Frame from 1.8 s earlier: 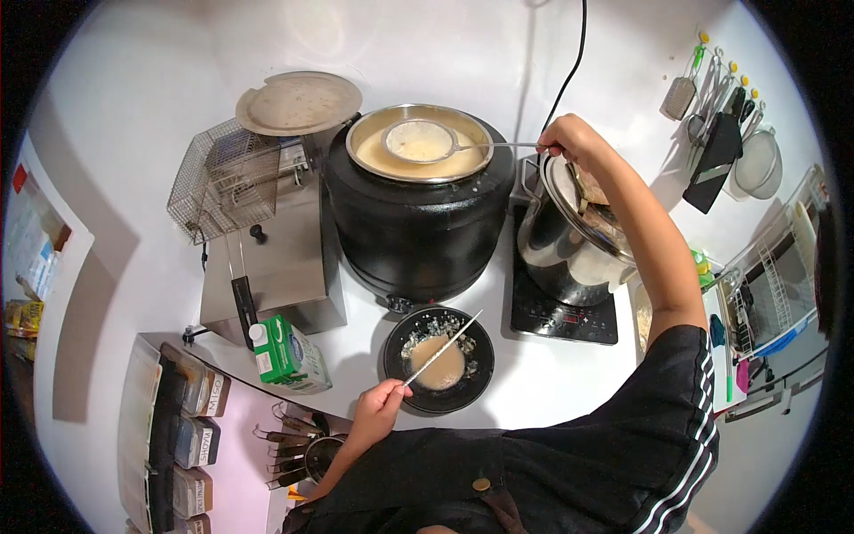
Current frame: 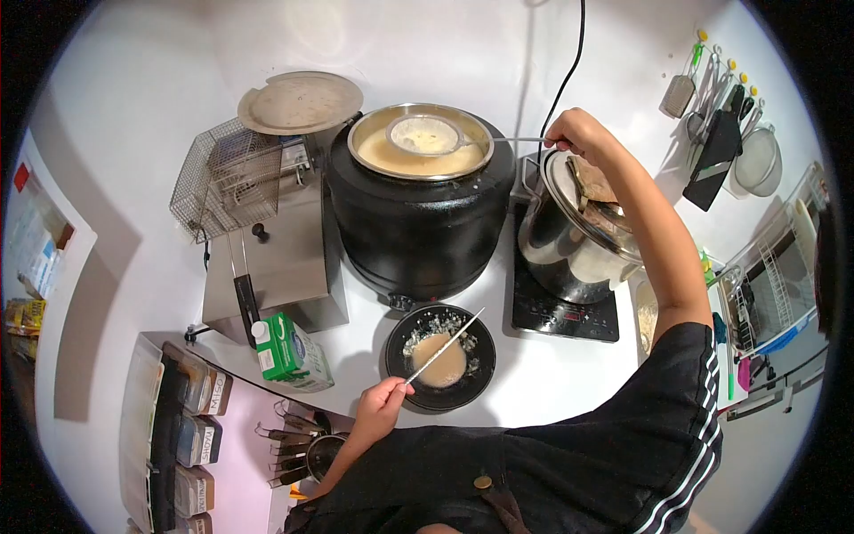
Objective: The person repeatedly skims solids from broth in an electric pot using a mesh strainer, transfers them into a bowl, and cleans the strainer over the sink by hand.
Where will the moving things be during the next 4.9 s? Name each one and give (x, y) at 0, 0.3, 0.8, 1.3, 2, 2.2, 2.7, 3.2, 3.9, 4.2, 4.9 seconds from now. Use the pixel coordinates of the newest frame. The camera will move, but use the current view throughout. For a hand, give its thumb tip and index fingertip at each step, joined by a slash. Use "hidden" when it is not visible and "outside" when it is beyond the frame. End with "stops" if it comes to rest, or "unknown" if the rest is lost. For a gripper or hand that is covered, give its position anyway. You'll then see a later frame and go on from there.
long-handled metal mesh skimmer: (426, 135) (427, 152) (429, 144) (437, 144) (434, 114) (448, 123) (442, 134) (468, 369) (701, 317) (711, 316) (710, 308)
thin twisted metal stirring rod: hidden (443, 346) (443, 347) (436, 347) (423, 363) (425, 373) (418, 384) (440, 400) (668, 343) stops
right hand: (552, 135)/(550, 144) (552, 139)/(550, 146) (553, 140)/(553, 148) (560, 142)/(558, 152) (560, 132)/(558, 139) (564, 138)/(565, 146) (583, 172)/(578, 181) (557, 386)/(558, 391) (701, 384)/(702, 375) (718, 358)/(718, 349) (715, 354)/(712, 345)

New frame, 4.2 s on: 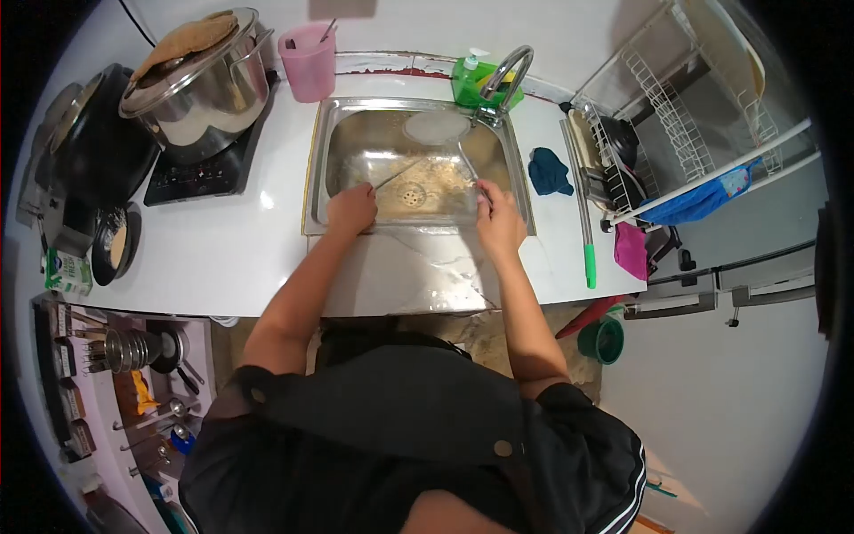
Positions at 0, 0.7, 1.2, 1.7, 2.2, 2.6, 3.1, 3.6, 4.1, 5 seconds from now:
long-handled metal mesh skimmer: (438, 127) (448, 117) (450, 119) (456, 120) (459, 116) (440, 129) (400, 68) hidden (47, 128) (65, 114)
thin twisted metal stirring rod: (398, 175) (403, 180) (404, 186) (403, 186) (406, 182) (394, 169) (235, 172) (88, 258) (84, 244) (90, 228)
left hand: (370, 192)/(367, 195) (378, 193)/(378, 190) (381, 193)/(377, 193) (379, 194)/(376, 192) (380, 193)/(379, 189) (374, 181)/(372, 183) (222, 229)/(231, 232) (92, 295)/(98, 296) (81, 286)/(87, 291) (83, 270)/(87, 275)
right hand: (488, 203)/(484, 186) (488, 197)/(481, 182) (493, 196)/(486, 183) (496, 199)/(491, 182) (492, 200)/(485, 189) (480, 204)/(474, 195) (388, 216)/(398, 182) (74, 115)/(60, 105) unknown

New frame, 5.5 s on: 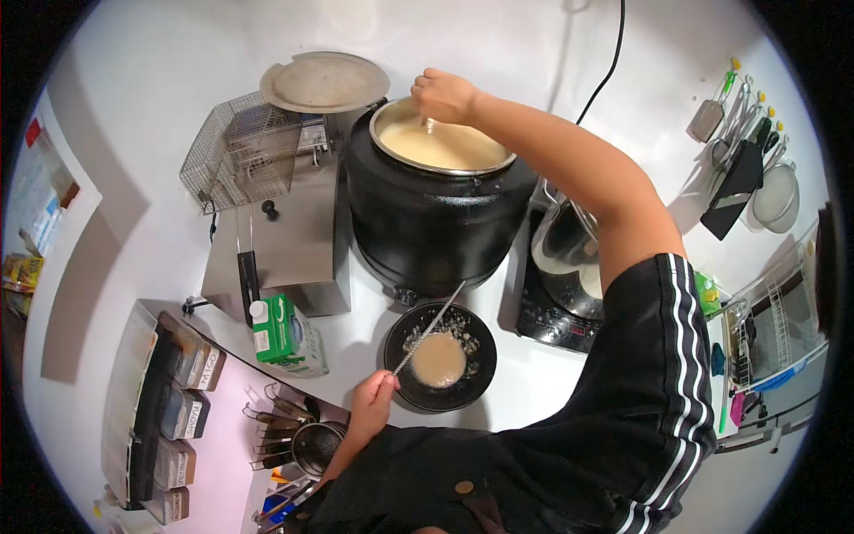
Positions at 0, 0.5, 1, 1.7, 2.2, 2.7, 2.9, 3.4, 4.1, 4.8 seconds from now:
long-handled metal mesh skimmer: (430, 125) (429, 124) (460, 138) (460, 142) (482, 137) (423, 145) (423, 146) (430, 141) (451, 140) (461, 138)
thin twisted metal stirring rod: (430, 328) (431, 330) (437, 333) (437, 332) (443, 333) (447, 334) stops
right hand: (426, 111)/(432, 107) (438, 113)/(439, 111) (463, 123)/(468, 119) (467, 118)/(474, 115) (523, 126)/(528, 128) (532, 131)/(537, 137) (533, 130)/(542, 140) (544, 129)/(554, 140) (564, 138)/(575, 149) (581, 140)/(582, 150)

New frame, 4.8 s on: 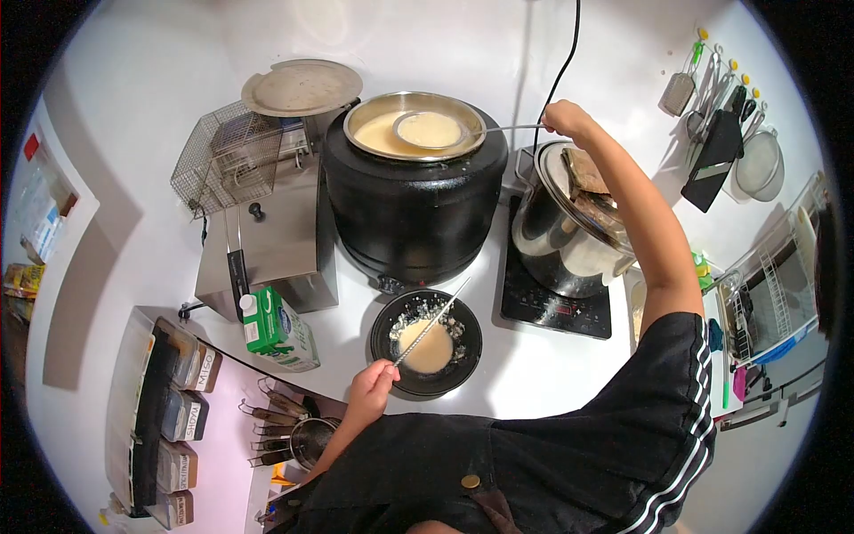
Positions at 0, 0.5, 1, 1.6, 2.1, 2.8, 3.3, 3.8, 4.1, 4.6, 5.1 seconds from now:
long-handled metal mesh skimmer: (431, 129) (429, 128) (433, 129) (432, 129) (429, 125) (385, 116) (417, 128) (430, 105) (438, 120) (433, 119) (435, 100)
thin twisted metal stirring rod: (431, 321) (431, 323) (433, 323) (433, 323) (433, 322) (424, 321) (431, 322) (428, 323) (432, 326) (429, 343) (406, 372)
right hand: (547, 120)/(550, 131) (544, 120)/(549, 130) (548, 120)/(551, 129) (546, 119)/(551, 129) (533, 99)/(539, 107) (504, 109)/(511, 118) (536, 109)/(541, 119) (545, 104)/(553, 116) (542, 122)/(557, 130) (537, 119)/(554, 127) (537, 126)/(547, 132)

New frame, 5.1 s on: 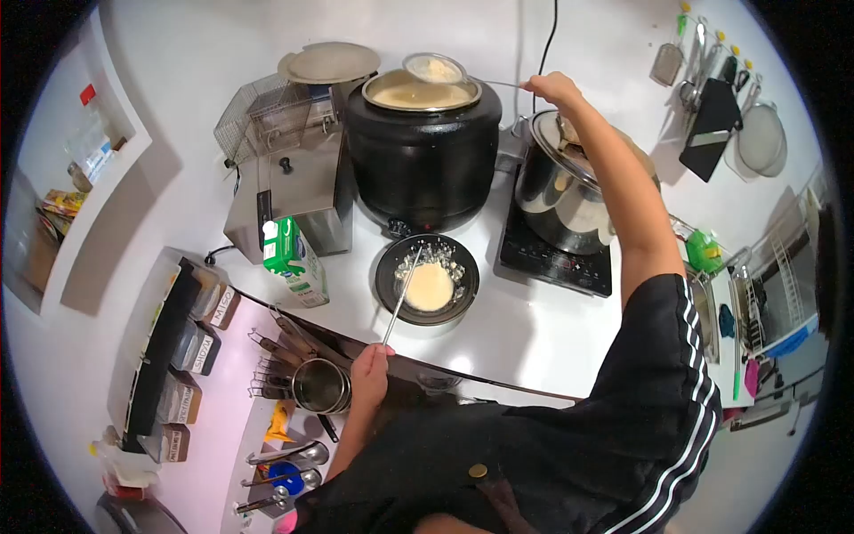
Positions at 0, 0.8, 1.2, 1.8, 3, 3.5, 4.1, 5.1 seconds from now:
long-handled metal mesh skimmer: (436, 68) (444, 87) (638, 83) (702, 301) (681, 330) (693, 320) (692, 297) (652, 159)
thin twisted metal stirring rod: (403, 295) (420, 334) (518, 311) (676, 314) (666, 324) (668, 319) (670, 311) (442, 275)
left hand: (381, 349)/(391, 356) (401, 385)/(412, 389) (495, 372)/(505, 378) (664, 321)/(660, 318) (659, 325)/(654, 324) (661, 322)/(656, 321) (663, 320)/(660, 317) (433, 315)/(433, 314)
right hand: (523, 86)/(536, 93) (524, 103)/(537, 111) (688, 184)/(687, 201) (709, 349)/(711, 345) (707, 350)/(704, 347) (711, 344)/(709, 340) (710, 338)/(706, 334) (648, 283)/(644, 263)

